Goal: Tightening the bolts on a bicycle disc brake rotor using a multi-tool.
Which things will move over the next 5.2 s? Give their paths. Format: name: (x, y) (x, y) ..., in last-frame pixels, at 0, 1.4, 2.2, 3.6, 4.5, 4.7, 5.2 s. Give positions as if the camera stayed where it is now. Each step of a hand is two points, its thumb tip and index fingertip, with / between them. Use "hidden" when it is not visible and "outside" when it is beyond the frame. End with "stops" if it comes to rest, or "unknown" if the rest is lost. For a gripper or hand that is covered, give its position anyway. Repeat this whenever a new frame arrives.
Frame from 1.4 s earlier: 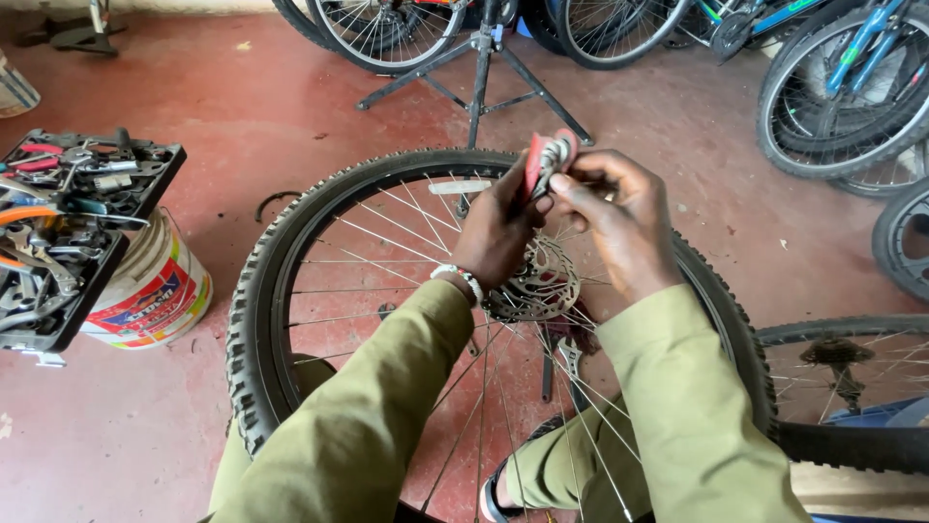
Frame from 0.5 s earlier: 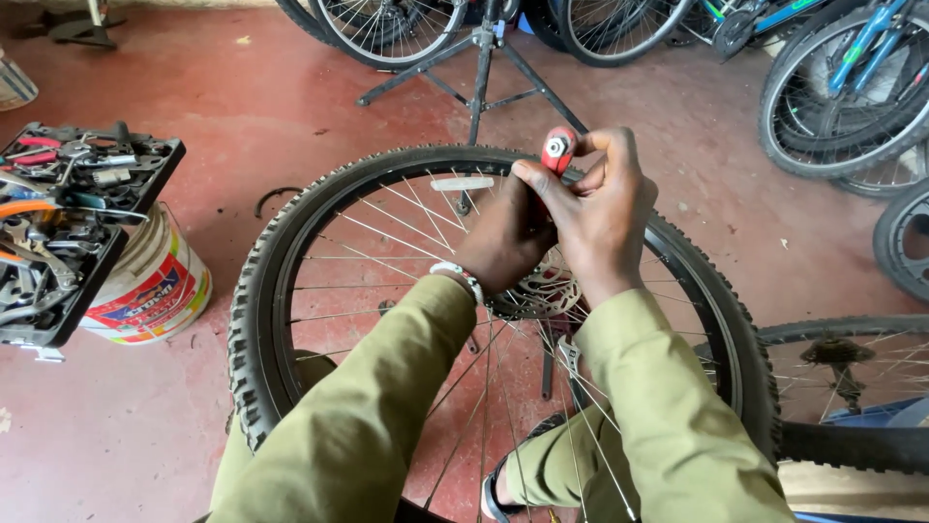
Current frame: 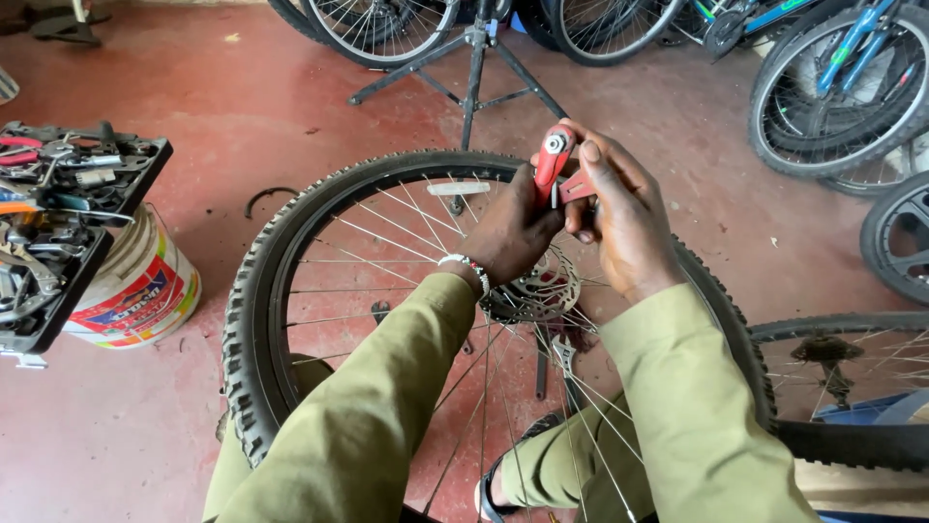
red folding multi-tool: (552, 170) (540, 183) (533, 197) (562, 163) (576, 170) stops
left hand: (566, 213)/(551, 191) (534, 169)/(542, 189) (527, 180)/(542, 210) (541, 179)/(555, 179) (550, 196)/(562, 180) (549, 199)/(561, 182) (559, 225)/(554, 182)
right hand: (586, 145)/(567, 124) (534, 174)/(562, 144) (533, 217)/(548, 160) (533, 171)/(548, 157) (554, 168)/(568, 166) (552, 171)/(566, 166) (561, 171)/(585, 160)

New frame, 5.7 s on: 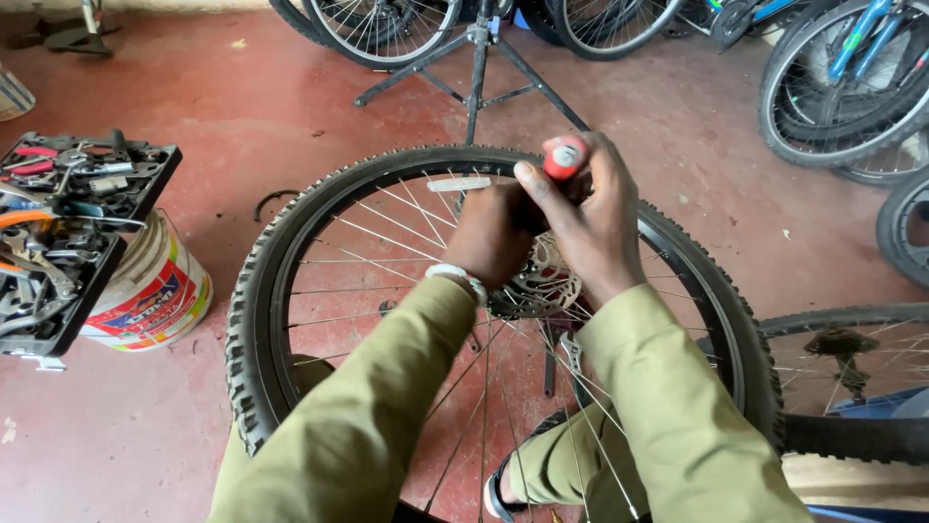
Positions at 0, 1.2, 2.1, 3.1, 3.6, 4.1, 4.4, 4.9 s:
red folding multi-tool: (560, 167) (543, 180) (540, 185) (558, 178) (569, 186) (566, 200) (566, 205) (553, 189)
left hand: (536, 219)/(536, 219) (548, 218)/(550, 195) (528, 173)/(519, 187) (523, 203)/(543, 191) (529, 249)/(556, 172) (571, 231)/(565, 182) (562, 245)/(548, 164) (559, 196)/(561, 205)
right hand: (519, 170)/(551, 150) (515, 176)/(556, 142) (527, 205)/(546, 162) (542, 174)/(583, 185) (558, 171)/(601, 183) (594, 145)/(602, 181) (587, 147)/(604, 187) (572, 163)/(579, 175)

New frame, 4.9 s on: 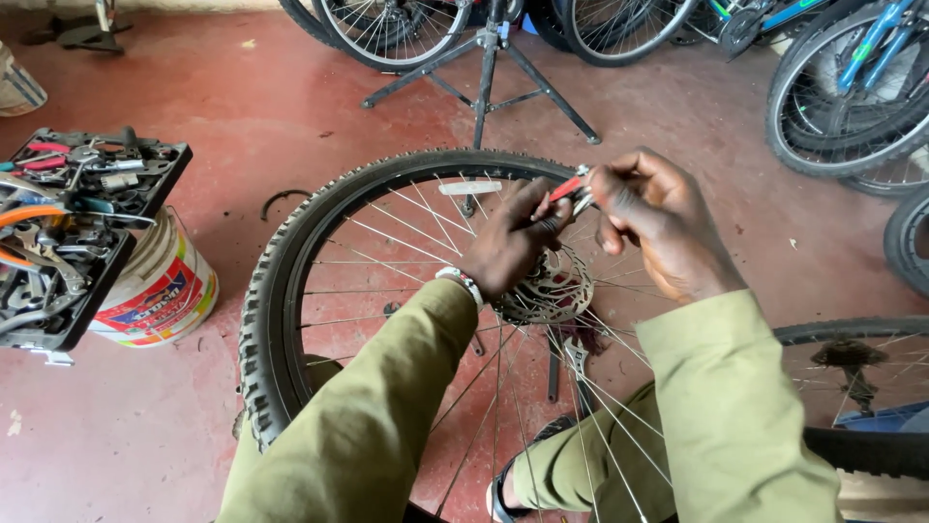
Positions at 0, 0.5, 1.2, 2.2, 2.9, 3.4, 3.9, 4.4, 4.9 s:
red folding multi-tool: (568, 195) (577, 182) (568, 187) (568, 185) (560, 182) (570, 180) (557, 171) (557, 182) (542, 175)
left hand: (573, 203)/(574, 211) (555, 227)/(560, 202) (523, 235)/(533, 209) (569, 217)/(563, 187) (550, 209)/(537, 160) (572, 194)/(560, 183) (578, 211)/(562, 194) (580, 213)/(560, 197) (571, 217)/(560, 211)
right hand: (590, 170)/(595, 181) (534, 178)/(579, 145) (550, 180)/(582, 152) (536, 182)/(589, 158) (528, 175)/(576, 165) (542, 184)/(590, 158) (537, 177)/(573, 161) (568, 174)/(567, 156) (530, 196)/(526, 137)

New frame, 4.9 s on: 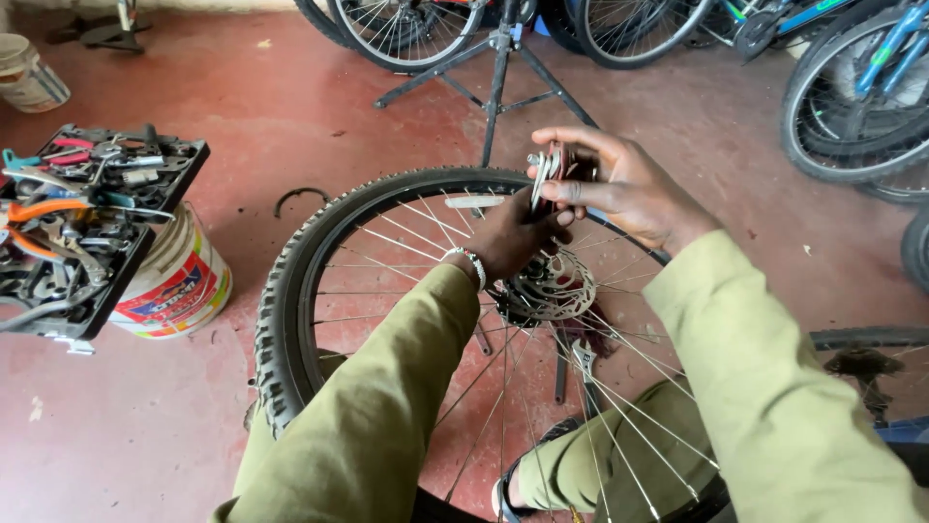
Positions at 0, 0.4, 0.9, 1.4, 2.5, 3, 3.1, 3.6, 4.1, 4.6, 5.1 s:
red folding multi-tool: (549, 176) (566, 167) (558, 166) (563, 174) (560, 166) (574, 178) (569, 173) (565, 169) (566, 166) (566, 178) (544, 178)
left hand: (577, 218)/(567, 211) (573, 214)/(549, 214) (569, 223)/(566, 184) (562, 214)/(570, 207) (559, 211)/(565, 193) (565, 220)/(538, 213) (558, 208)/(566, 186) (552, 198)/(546, 200) (551, 213)/(555, 189) (567, 205)/(565, 201) (560, 194)/(571, 205)
right hand: (536, 196)/(533, 138) (561, 181)/(577, 144) (532, 159)/(580, 171) (569, 196)/(590, 113) (535, 182)/(571, 185) (542, 172)/(577, 169) (536, 168)/(589, 173) (526, 179)/(572, 158) (540, 168)/(575, 168) (556, 197)/(573, 159) (562, 177)/(575, 164)

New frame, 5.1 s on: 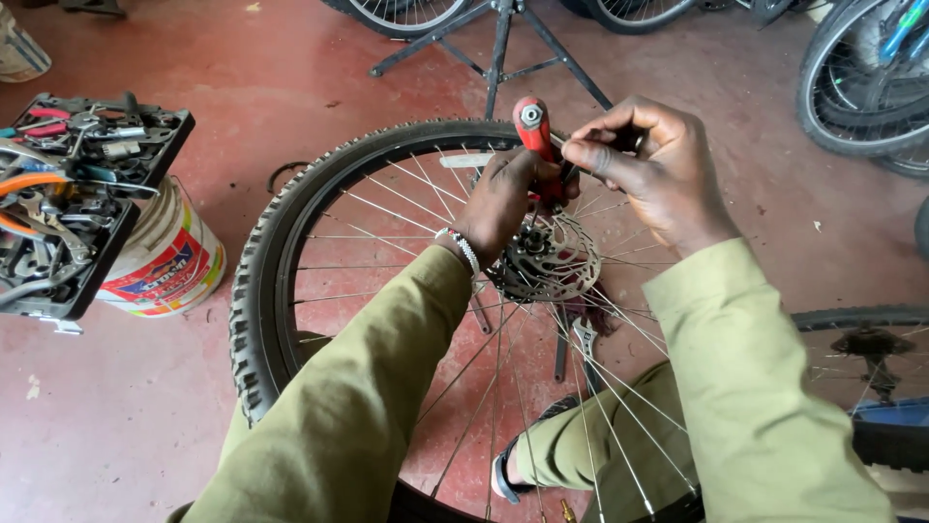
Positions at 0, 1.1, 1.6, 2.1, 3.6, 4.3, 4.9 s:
red folding multi-tool: (543, 147) (586, 148) (563, 152) (554, 160) (564, 148) (564, 148) (564, 158)
left hand: (561, 165)/(573, 178) (571, 173)/(582, 171) (547, 169)/(562, 161) (542, 173)/(551, 169) (569, 189)/(591, 181) (568, 188)/(581, 191) (571, 217)/(560, 148)
right hand: (563, 146)/(578, 132) (623, 96)/(619, 123) (605, 162)/(628, 138) (584, 181)/(561, 99) (602, 154)/(578, 87) (587, 143)/(560, 97) (582, 118)/(609, 134)

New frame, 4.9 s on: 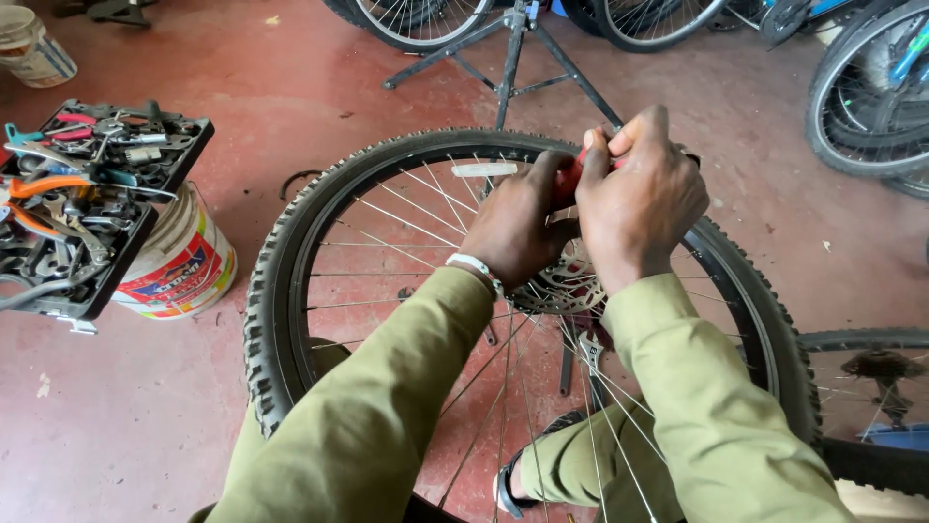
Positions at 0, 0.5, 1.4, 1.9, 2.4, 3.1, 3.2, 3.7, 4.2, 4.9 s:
red folding multi-tool: (576, 173) (602, 184) (575, 216) (562, 175) (553, 176) (557, 174) (555, 175) (573, 211) (586, 213) (582, 209)
left hand: (581, 230)/(573, 163) (591, 200)/(593, 169) (580, 194)/(578, 177) (562, 164)/(546, 155) (551, 173)/(541, 169) (548, 176)/(540, 164) (547, 176)/(540, 161) (571, 202)/(574, 176) (560, 198)/(577, 180) (567, 184)/(570, 146)
right hand: (594, 135)/(622, 150) (633, 113)/(616, 167) (550, 252)/(558, 181) (577, 222)/(584, 192) (541, 227)/(572, 203) (570, 212)/(572, 206) (562, 214)/(566, 206) (551, 156)/(539, 168) (574, 177)/(573, 174) (565, 177)/(565, 174)

